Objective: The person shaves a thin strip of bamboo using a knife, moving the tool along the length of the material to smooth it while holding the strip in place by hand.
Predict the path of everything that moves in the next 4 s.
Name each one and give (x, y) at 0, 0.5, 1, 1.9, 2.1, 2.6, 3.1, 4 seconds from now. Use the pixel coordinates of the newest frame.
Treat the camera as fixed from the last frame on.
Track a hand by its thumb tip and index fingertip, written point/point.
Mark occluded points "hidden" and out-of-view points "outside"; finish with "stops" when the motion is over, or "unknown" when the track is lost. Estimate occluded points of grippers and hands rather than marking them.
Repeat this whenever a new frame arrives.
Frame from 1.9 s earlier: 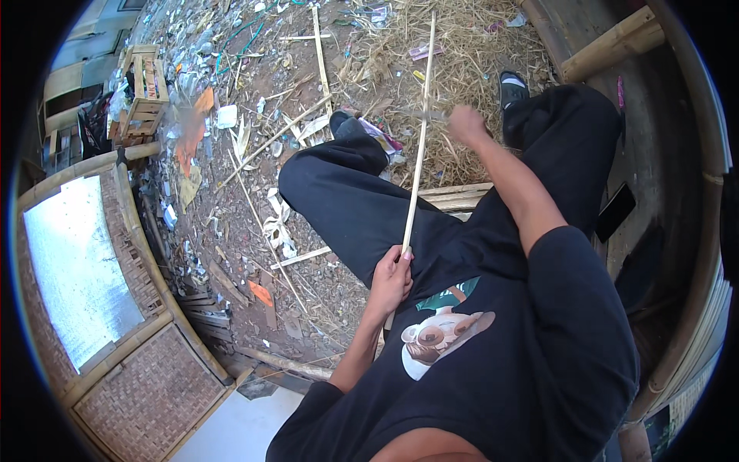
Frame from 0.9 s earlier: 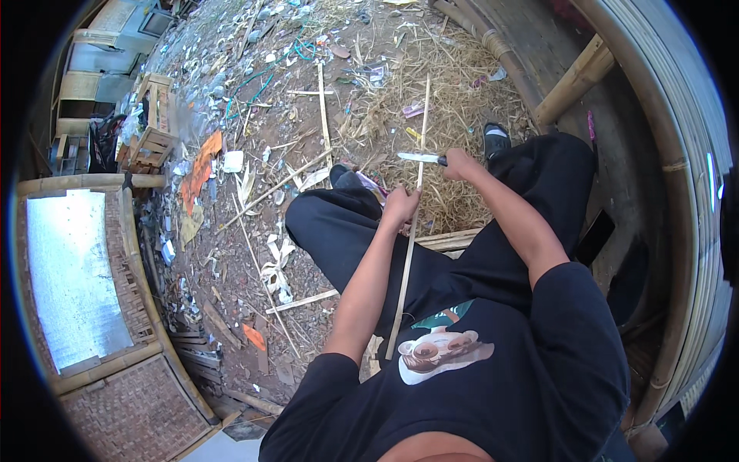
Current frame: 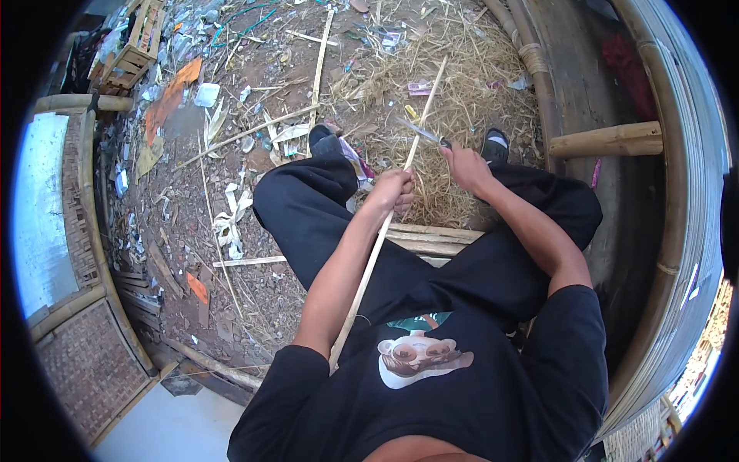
knife with black handle: (434, 139) (393, 166) (435, 134) (437, 128) (403, 152) (424, 139) (432, 133) (451, 124)
right hand: (445, 146)/(454, 149) (422, 165)/(432, 163) (439, 143)/(450, 146) (444, 138)/(453, 144) (430, 156)/(436, 156) (436, 148)/(444, 151) (441, 143)/(450, 145) (461, 132)/(466, 140)

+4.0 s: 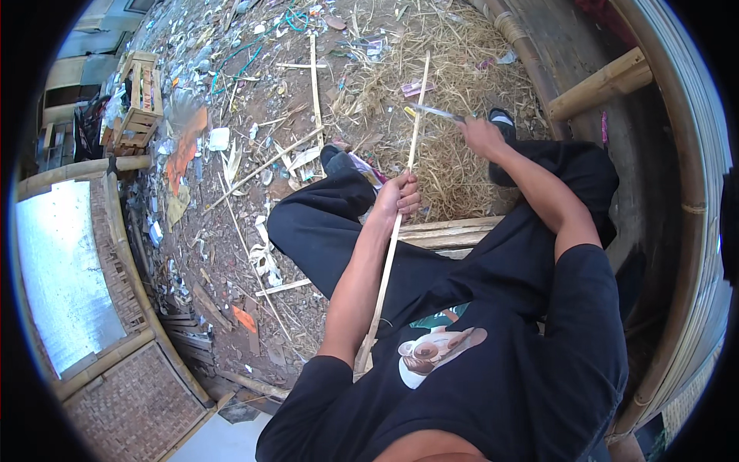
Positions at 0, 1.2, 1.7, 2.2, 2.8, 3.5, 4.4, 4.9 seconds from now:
thin bamboo strip: (400, 215) (412, 153) (410, 152) (394, 136) (359, 127) (389, 167) (394, 174) (397, 170)
knife with black handle: (447, 115) (435, 73) (431, 68) (421, 62) (399, 71) (395, 133) (400, 123) (408, 134)
left hand: (406, 166)/(410, 177) (426, 149)/(426, 149) (425, 150)/(424, 135) (363, 97)/(382, 99) (375, 59)/(385, 66) (392, 146)/(398, 157) (396, 156)/(402, 168) (397, 154)/(403, 167)
right hand: (459, 120)/(466, 126) (409, 100)/(413, 99) (410, 97)/(408, 98) (392, 101)/(405, 99) (397, 84)/(410, 99) (422, 142)/(430, 136) (424, 132)/(430, 128) (428, 145)/(437, 142)

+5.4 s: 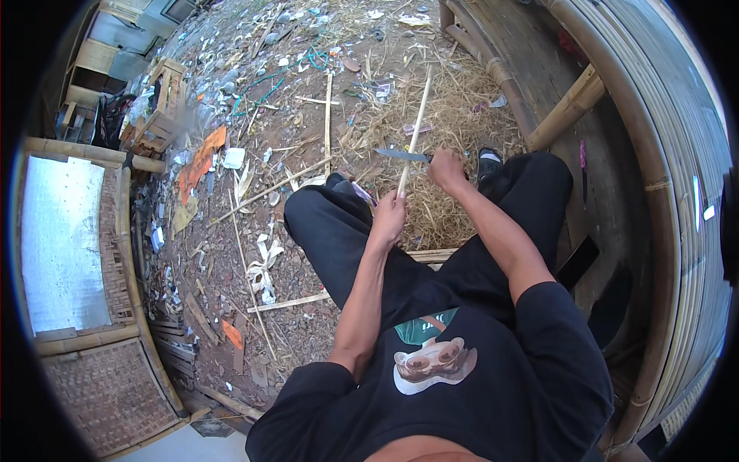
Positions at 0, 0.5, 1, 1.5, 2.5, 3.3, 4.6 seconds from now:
thin bamboo strip: (398, 202) (402, 244) (371, 253) (387, 223) (379, 272) (378, 278) (371, 266)
knife with black handle: (416, 157) (442, 135) (405, 161) (400, 173) (413, 156) (418, 142) (459, 123)
left hand: (403, 191)/(405, 203) (400, 250)/(399, 263) (375, 252)/(377, 262) (392, 221)/(390, 228) (380, 280)/(377, 287) (380, 291)/(381, 302) (373, 275)/(374, 286)
right hand: (436, 160)/(438, 159) (450, 146)/(455, 146) (427, 168)/(431, 166) (425, 166)/(427, 164) (439, 158)/(440, 157) (435, 152)/(439, 152) (453, 135)/(459, 145)

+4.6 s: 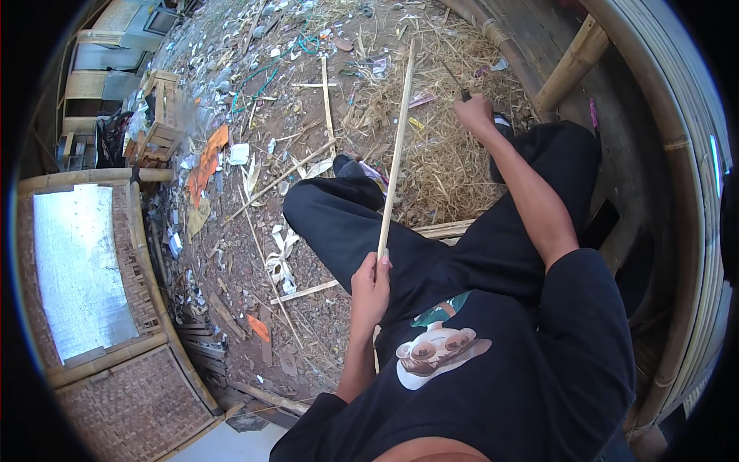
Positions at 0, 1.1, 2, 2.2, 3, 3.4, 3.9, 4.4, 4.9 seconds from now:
thin bamboo strip: (382, 245) (393, 261) (401, 269) (383, 283) (400, 189) (407, 196) (406, 198) (417, 207) (399, 254)
knife with black handle: (460, 87) (417, 119) (423, 136) (487, 97) (406, 143) (415, 135) (411, 155) (452, 114) (454, 115)
left hand: (385, 254)/(388, 265) (393, 274)/(389, 285) (401, 283)/(403, 298) (384, 296)/(389, 310) (410, 152)/(413, 159) (415, 162)/(412, 170) (414, 162)/(411, 168) (421, 196)/(417, 201) (400, 268)/(398, 272)
right hand: (455, 100)/(462, 109) (447, 122)/(450, 122) (452, 135)/(456, 132) (492, 109)/(499, 109) (430, 147)/(437, 144) (438, 133)/(443, 131) (434, 156)/(438, 153) (461, 123)/(466, 121) (463, 122)/(468, 119)

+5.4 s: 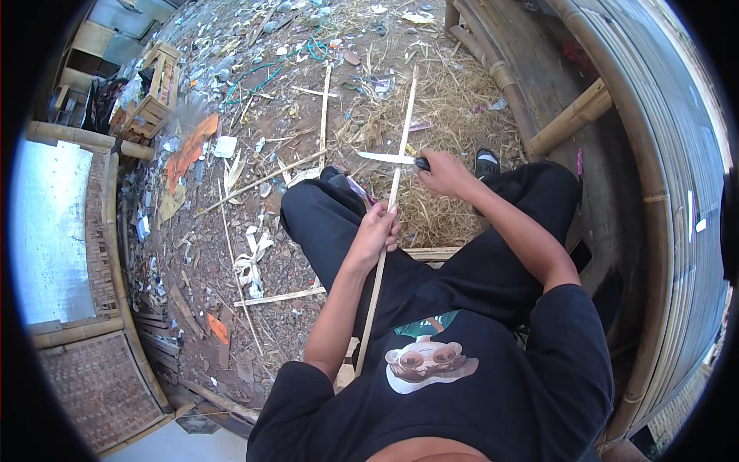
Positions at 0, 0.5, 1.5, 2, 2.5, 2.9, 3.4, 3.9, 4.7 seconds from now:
thin bamboo strip: (389, 215) (401, 201) (405, 213) (405, 214) (405, 215) (399, 214) (407, 218) (410, 222) (405, 240)
knife with black handle: (401, 159) (411, 165) (413, 171) (415, 163) (441, 123) (416, 155) (415, 178) (419, 173) (435, 162)
left hand: (394, 204)/(399, 209) (414, 172)/(416, 182) (420, 201)/(414, 196) (419, 206)/(414, 202) (420, 212)/(414, 206) (418, 185)/(409, 188) (418, 183)/(413, 194) (418, 185)/(415, 197) (414, 223)/(408, 232)
right hand: (421, 169)/(430, 163) (427, 168)/(435, 161) (432, 157)/(441, 159) (432, 159)/(441, 161) (452, 132)/(461, 137) (427, 164)/(437, 160) (433, 179)/(436, 177) (439, 172)/(440, 172) (455, 162)/(457, 161)

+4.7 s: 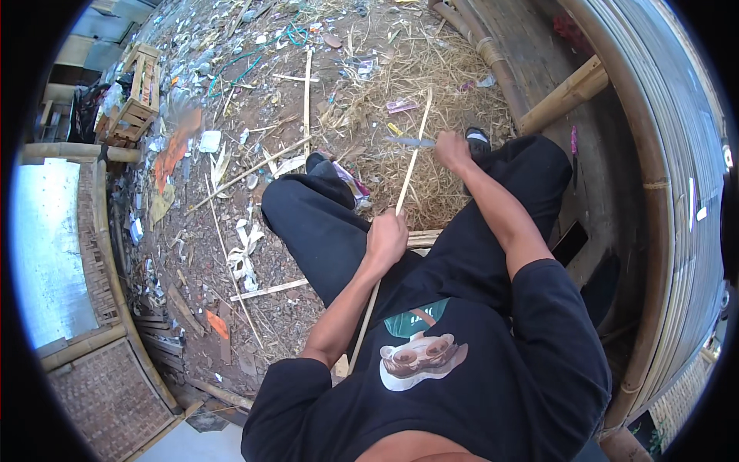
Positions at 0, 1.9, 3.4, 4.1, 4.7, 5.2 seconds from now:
thin bamboo strip: (394, 226) (379, 253) (383, 253) (385, 260) (381, 254) (382, 249)
knife with black handle: (423, 143) (390, 169) (403, 152) (419, 141) (399, 143) (434, 118)
left hand: (402, 209)/(396, 219) (383, 262)/(374, 250) (387, 260)/(383, 251) (388, 266)/(382, 256) (385, 261)/(381, 253) (381, 259)/(379, 252)
right hand: (444, 143)/(446, 141) (415, 171)/(419, 169) (427, 156)/(430, 153) (434, 148)/(437, 143) (428, 145)/(429, 143) (447, 127)/(451, 126)

